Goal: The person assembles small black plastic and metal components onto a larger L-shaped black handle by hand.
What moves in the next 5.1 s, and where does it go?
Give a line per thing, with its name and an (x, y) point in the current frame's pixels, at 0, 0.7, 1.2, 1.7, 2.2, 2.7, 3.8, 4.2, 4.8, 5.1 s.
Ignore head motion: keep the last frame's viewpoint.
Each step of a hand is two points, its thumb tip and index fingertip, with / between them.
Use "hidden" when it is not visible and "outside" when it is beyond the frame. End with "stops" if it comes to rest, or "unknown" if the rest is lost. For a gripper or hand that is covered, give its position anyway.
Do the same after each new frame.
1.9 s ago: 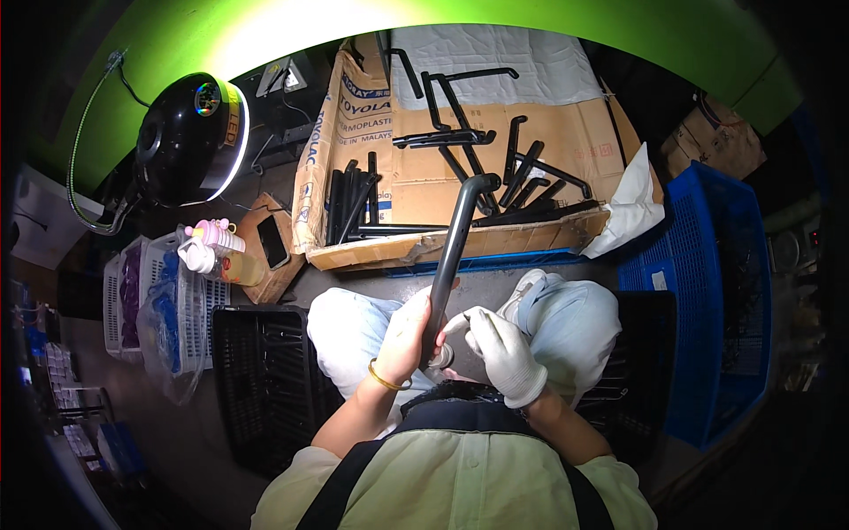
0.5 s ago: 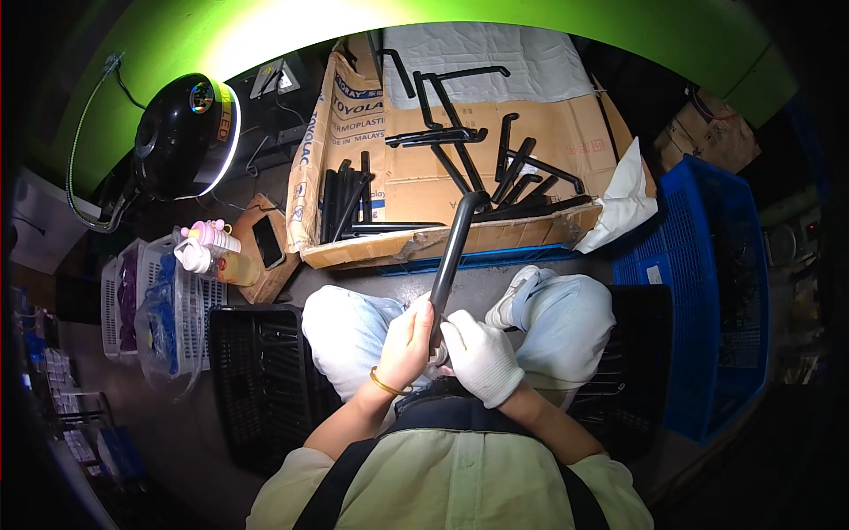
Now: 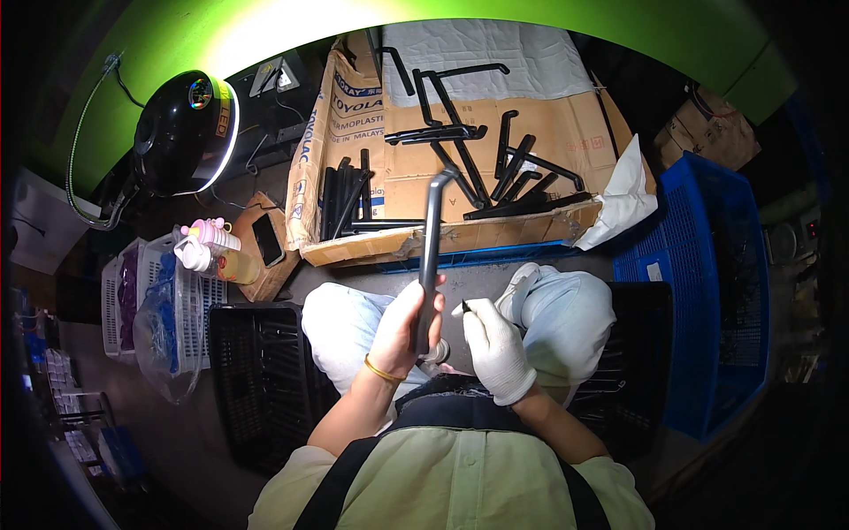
black L-shaped plastic handle: (430, 258) (417, 260) (426, 263) (422, 266) (427, 269) (466, 323) (419, 358) (456, 338) stops
small black trimming knife: (466, 307) (431, 337) hidden hidden hidden hidden hidden hidden hidden hidden
left hand: (415, 284)/(439, 278) (399, 272)/(436, 275) (407, 277)/(443, 285) (405, 276)/(439, 285) (410, 274)/(443, 283) (445, 368)/(457, 348) (432, 312)/(445, 304) (458, 336)/(472, 320) (460, 342)/(467, 331) (461, 346)/(467, 337)
right hand: (469, 315)/(464, 313) (438, 348)/(439, 352) (433, 354)/(435, 354) (432, 347)/(432, 349) (436, 343)/(435, 348) (479, 274)/(488, 273) (458, 326)/(452, 319) (482, 341)/(476, 344) (478, 348)/(473, 352) (479, 347)/(476, 352)

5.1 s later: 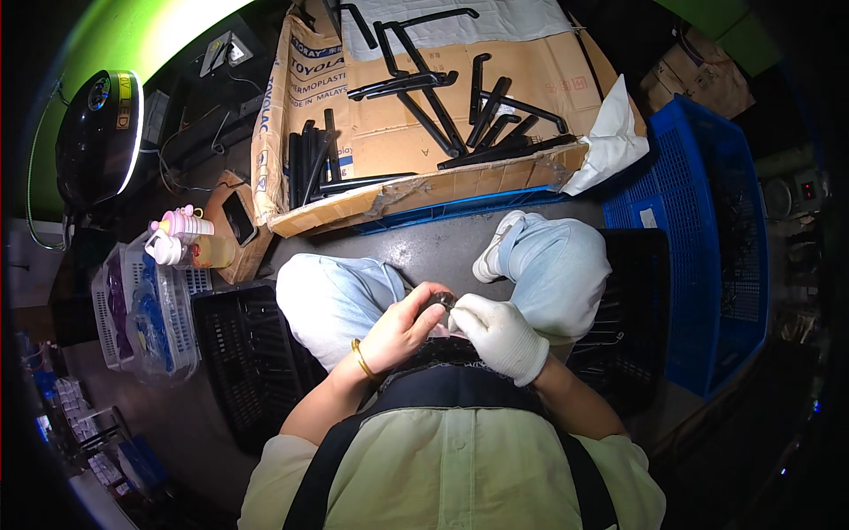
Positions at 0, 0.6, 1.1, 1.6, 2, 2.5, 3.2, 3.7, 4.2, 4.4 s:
black L-shaped plastic handle: (434, 307) (400, 291) (392, 288) (392, 279) (415, 310) (401, 300) (377, 342) (373, 343) (368, 284) (379, 264)
small black trimming knife: hidden (427, 280) (407, 281) (421, 268) (433, 258) (436, 234) (424, 269) (470, 227) hidden hidden
left hand: (441, 310)/(447, 299) (396, 265)/(405, 252) (390, 290)/(395, 280) (387, 313)/(388, 299) (362, 254)/(405, 263) (360, 231)/(393, 238) (415, 277)/(422, 264) (405, 272)/(411, 271) (295, 206)/(337, 222) (334, 213)/(380, 208)
right hand: (460, 311)/(458, 316) (433, 289)/(424, 299) (410, 302)/(407, 306) (435, 284)/(432, 298) (413, 267)/(409, 244) (441, 240)/(427, 248) (436, 300)/(430, 282) (473, 241)/(467, 255) (390, 347)/(407, 332) (394, 337)/(412, 332)

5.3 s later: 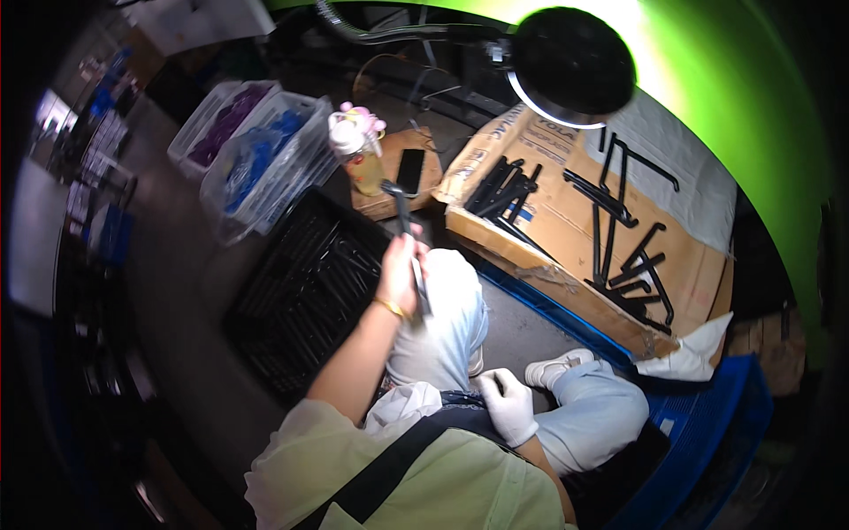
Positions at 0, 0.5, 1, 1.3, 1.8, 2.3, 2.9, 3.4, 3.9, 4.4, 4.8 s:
black L-shaped plastic handle: (413, 252) (334, 270) hidden hidden hidden hidden hidden hidden hidden hidden hidden
black L-shaped plastic handle: (505, 197) (505, 197) (505, 197) (499, 200) (572, 239) (571, 294) (574, 305) (549, 299) (546, 289) (554, 307) (556, 306)
small black trimming knife: (499, 384) (513, 377) (573, 333) (559, 325) (564, 321) (521, 350) (527, 351) (531, 351) (534, 363) (505, 363) (540, 359)
left hand: (411, 239)/(419, 236) (349, 278)/(329, 272) (495, 193)/(498, 186) (471, 204)/(466, 195) (552, 233)/(560, 237) (547, 287)/(563, 287) (550, 300)/(565, 296) (533, 293)/(545, 282) (526, 291)/(541, 279) (535, 303)/(547, 294) (536, 303)/(550, 297)
right hand: (482, 379)/(485, 378) (501, 374)/(507, 371) (571, 336)/(573, 340) (562, 331)/(562, 335) (566, 327)/(555, 336) (520, 362)/(513, 365) (512, 372)/(506, 371) (519, 360)/(520, 359) (529, 369)/(520, 377) (508, 374)/(507, 376) (509, 375)/(507, 375)

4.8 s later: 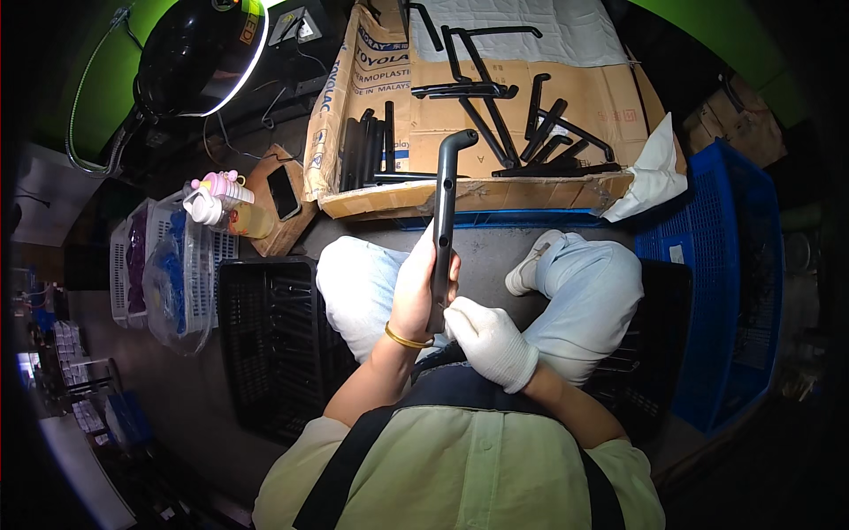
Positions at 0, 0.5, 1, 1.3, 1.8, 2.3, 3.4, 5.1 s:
black L-shaped plastic handle: (443, 229) (447, 229) (454, 295) (423, 350) (431, 343) (420, 348) (467, 303) (419, 283)
small black trimming knife: (473, 285) (512, 252) (549, 220) (471, 262) (464, 288) (465, 296) (468, 254) (452, 253)
left hand: (426, 238)/(446, 220) (430, 240)/(453, 231) (435, 302)/(470, 295) (457, 290)/(463, 273) (452, 289)/(460, 278) (457, 294)/(460, 287) (436, 267)/(451, 251) (388, 296)/(407, 285)
right hand: (451, 319)/(451, 320) (444, 328)/(442, 324) (528, 225)/(524, 222) (468, 270)/(466, 274) (479, 296)/(475, 302) (478, 304)/(474, 307) (448, 268)/(447, 252) (435, 270)/(436, 275)

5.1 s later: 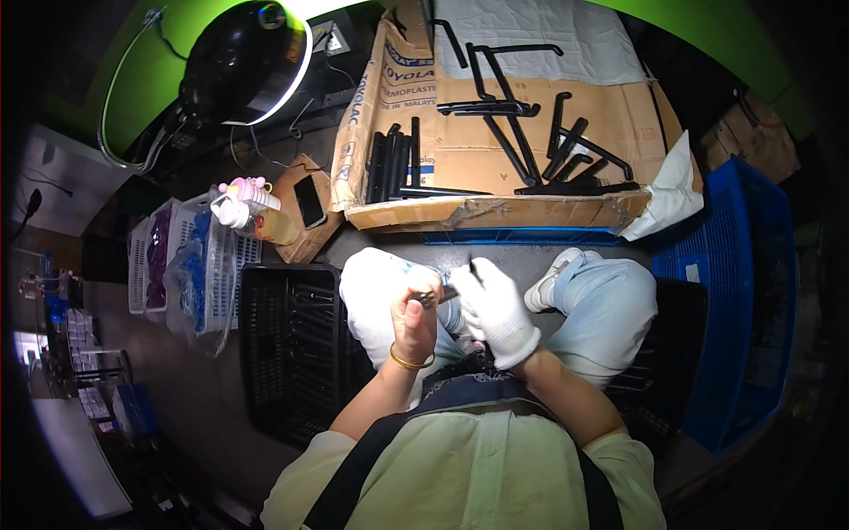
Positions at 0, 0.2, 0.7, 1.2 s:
black L-shaped plastic handle: (440, 295) (423, 314) (431, 299) (297, 299)
left hand: (410, 306)/(429, 297) (357, 251)/(391, 270) (407, 283)/(439, 289) (292, 294)/(301, 286)
right hand: (455, 284)/(457, 288) (458, 341)/(462, 330) (447, 364)/(463, 354) (466, 319)/(466, 308)

